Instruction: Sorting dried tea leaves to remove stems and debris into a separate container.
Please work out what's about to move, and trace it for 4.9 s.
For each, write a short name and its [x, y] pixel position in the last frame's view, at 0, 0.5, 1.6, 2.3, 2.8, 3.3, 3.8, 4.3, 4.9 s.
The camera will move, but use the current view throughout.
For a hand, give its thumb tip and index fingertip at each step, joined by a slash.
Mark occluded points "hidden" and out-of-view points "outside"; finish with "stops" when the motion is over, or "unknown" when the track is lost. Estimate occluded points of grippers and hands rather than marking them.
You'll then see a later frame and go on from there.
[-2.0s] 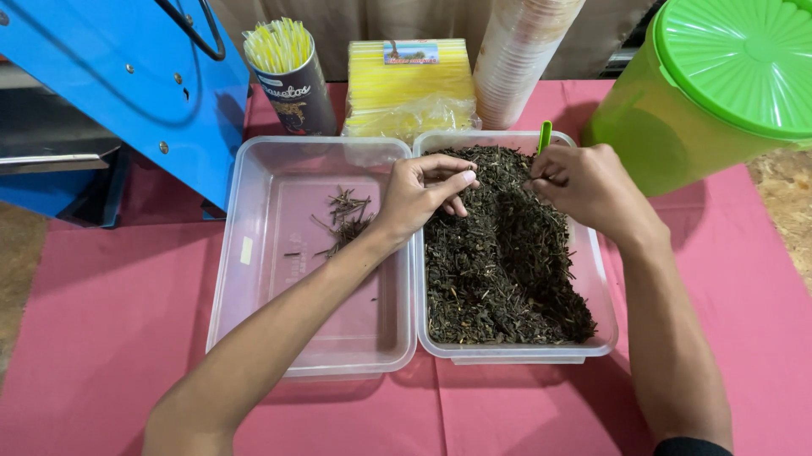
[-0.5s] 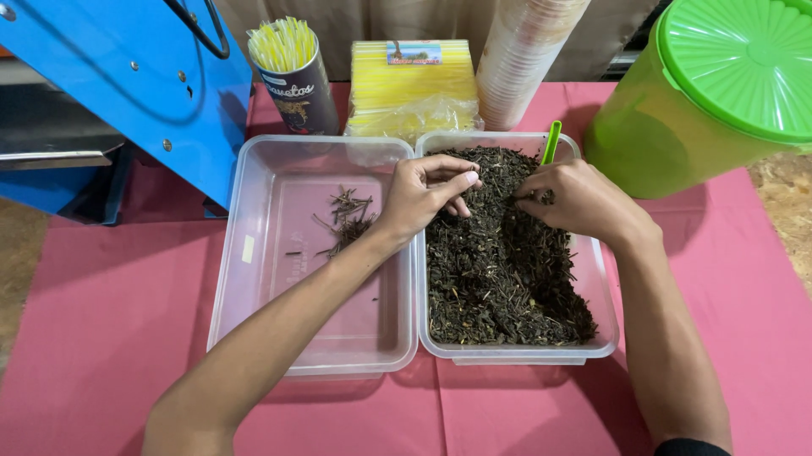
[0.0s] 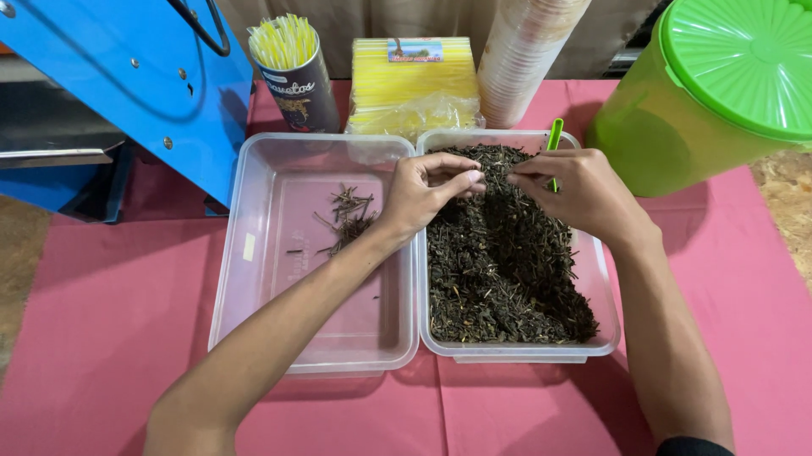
bunch of brown tea stems: [350, 222] [350, 222] [350, 222] [350, 222] [349, 241] [345, 231] [338, 224] [335, 220] [335, 228]
left hand: [479, 175]/[479, 163] [486, 188]/[489, 170] [473, 207]/[487, 179] [352, 210]/[366, 195] [349, 278]/[355, 206] [338, 246]/[351, 231] [331, 236]/[353, 216] [333, 218]/[343, 205] [337, 259]/[338, 206]
right hand: [517, 181]/[512, 175] [493, 201]/[490, 198] [478, 213]/[473, 202] [363, 215]/[351, 209] [379, 274]/[346, 221] [356, 243]/[346, 233] [352, 226]/[347, 224] [349, 212]/[340, 205] [353, 264]/[337, 201]

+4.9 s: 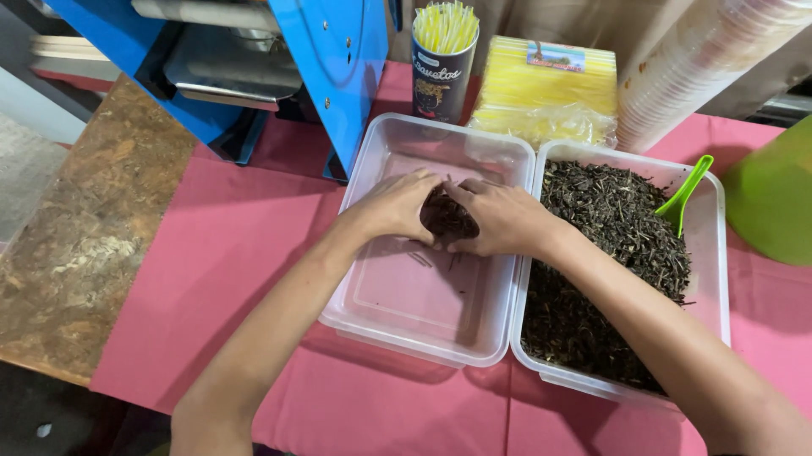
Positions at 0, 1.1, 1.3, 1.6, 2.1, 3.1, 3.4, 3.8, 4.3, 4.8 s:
bunch of brown tea stems: [445, 213] [460, 197] [452, 199] [458, 193] [454, 200] [479, 212] stops
left hand: [433, 243]/[443, 193] [452, 153]/[462, 181] [460, 148]/[469, 186] [458, 159]/[460, 185] [457, 168]/[458, 185] [489, 202]/[496, 189] [591, 210]/[611, 176] [615, 190]/[631, 171] [630, 187]/[640, 176] [611, 164]/[620, 156]
right hand: [450, 251]/[447, 187] [469, 203]/[465, 180] [470, 201]/[463, 182] [470, 194]/[463, 175] [470, 193]/[461, 174] [539, 178]/[530, 161] [641, 178]/[641, 158] [635, 214]/[638, 199] [634, 205]/[629, 194] [673, 185]/[699, 198]

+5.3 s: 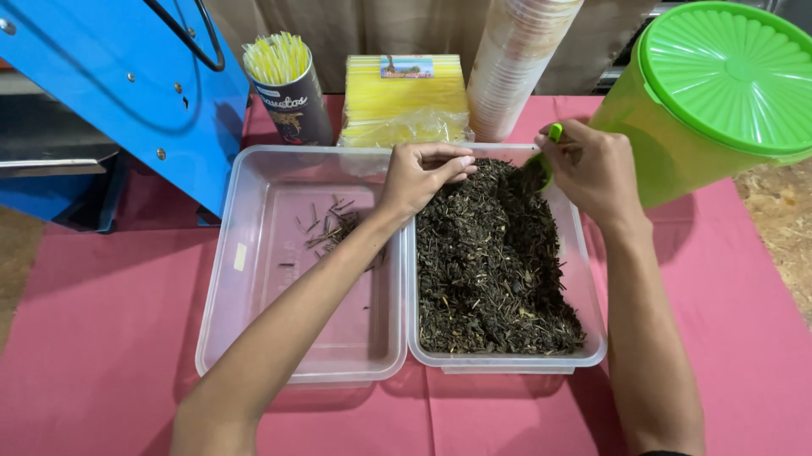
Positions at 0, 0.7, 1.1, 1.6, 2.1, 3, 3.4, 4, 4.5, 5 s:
green plastic scoop: [544, 157] [534, 195] [538, 210] [531, 160] [540, 159] [533, 166] [523, 167] [520, 167] [506, 213] [537, 215]
left hand: [470, 160]/[473, 150] [470, 166]/[472, 153] [473, 171]/[478, 160] [463, 157]/[465, 147] [476, 179]/[481, 178] [487, 179]/[493, 181] [472, 166]/[475, 166] [467, 159]/[466, 152] [470, 168]/[471, 160] [464, 171]/[463, 175]
right hand: [540, 144]/[541, 136] [522, 201]/[535, 197] [538, 182]/[522, 178] [522, 155]/[521, 135] [548, 141]/[549, 141] [527, 163]/[523, 158] [525, 176]/[520, 164] [542, 179]/[541, 158] [537, 219]/[520, 202] [560, 216]/[554, 206]

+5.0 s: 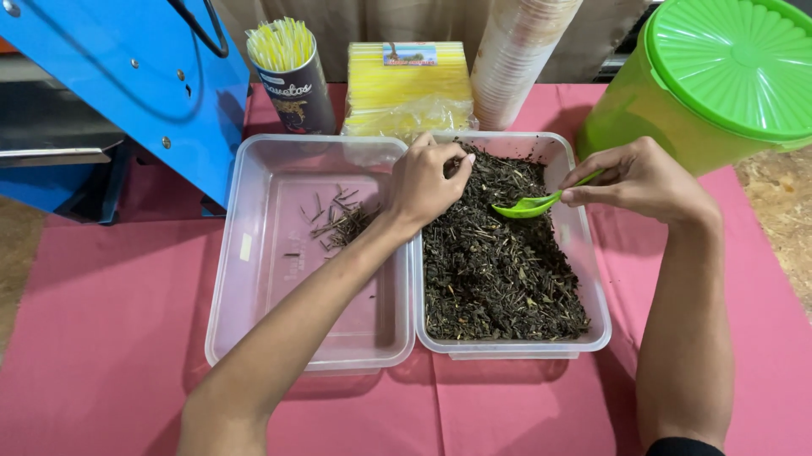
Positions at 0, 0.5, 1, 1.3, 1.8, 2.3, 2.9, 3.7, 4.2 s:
green plastic scoop: [543, 201] [535, 193] [549, 159] [529, 174] [519, 157] [508, 142] stops
left hand: [470, 159]/[468, 163] [489, 180]/[491, 172] [485, 162]/[477, 172] [489, 176]/[484, 183] [483, 159]/[484, 159] [476, 163]/[487, 159] [479, 167]/[488, 160] [487, 172]/[496, 167] [480, 163]/[487, 155]
right hand: [566, 203]/[560, 192] [550, 201]/[546, 189] [569, 154]/[559, 140] [540, 177]/[526, 164] [523, 158]/[542, 91] [511, 172]/[503, 141] [504, 190]/[503, 178] [495, 178]/[496, 164] [505, 179]/[498, 168]

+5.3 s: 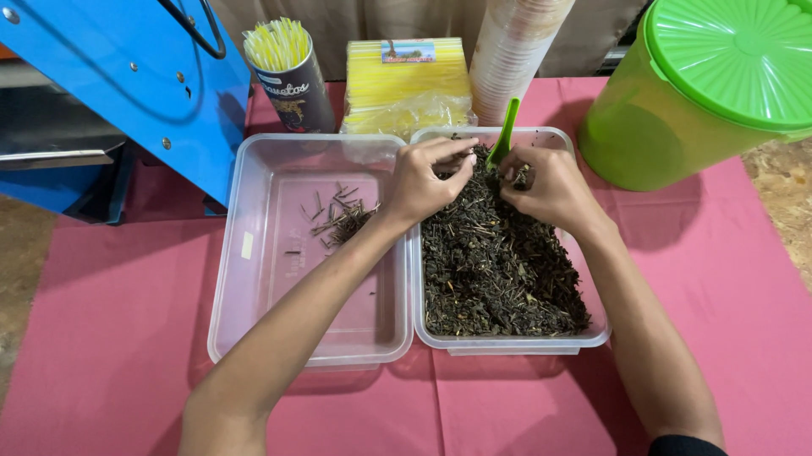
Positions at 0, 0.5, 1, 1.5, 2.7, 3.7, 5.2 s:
left hand: [471, 159]/[479, 144] [469, 158]/[480, 146] [470, 159]/[480, 149] [476, 163]/[487, 158] [479, 168]/[487, 158] [475, 168]/[479, 148] [476, 161]/[480, 148]
right hand: [498, 191]/[499, 173] [503, 172]/[496, 162] [493, 185]/[490, 172] [492, 169]/[492, 158] [486, 179]/[491, 169] [492, 225]/[494, 212] [503, 177]/[496, 161]

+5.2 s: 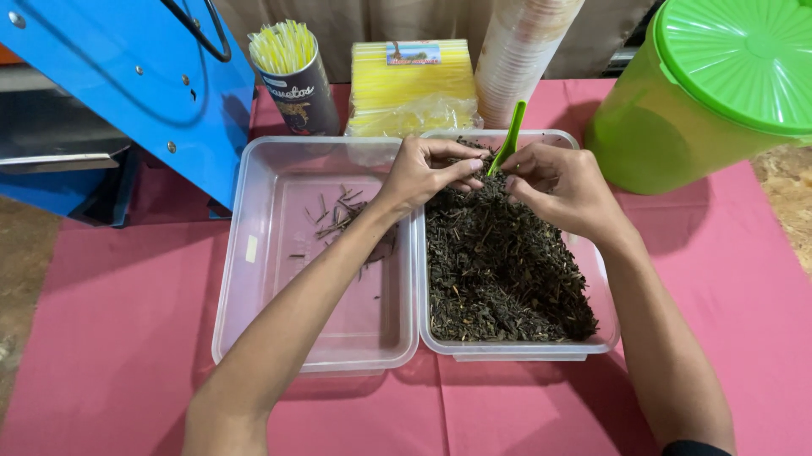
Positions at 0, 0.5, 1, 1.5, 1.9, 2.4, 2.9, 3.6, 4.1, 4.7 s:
green plastic scoop: [509, 142] [509, 142] [509, 142] [509, 142] [509, 142] [509, 142] [509, 142] [509, 142] [509, 142] [560, 145]
left hand: [482, 166]/[487, 153] [480, 170]/[483, 153] [483, 168]/[489, 155] [484, 179]/[490, 167] [487, 183]/[493, 169] [489, 180]/[491, 163] [484, 175]/[489, 161] [482, 178]/[488, 165] [482, 165]/[481, 154] [480, 172]/[482, 161]
right hand: [510, 183]/[503, 166] [503, 184]/[496, 169] [502, 182]/[497, 161] [495, 191]/[492, 179] [497, 190]/[494, 178] [497, 181]/[498, 167] [497, 185]/[499, 171] [511, 175]/[499, 165] [544, 154]/[545, 126] [559, 128]/[563, 128]

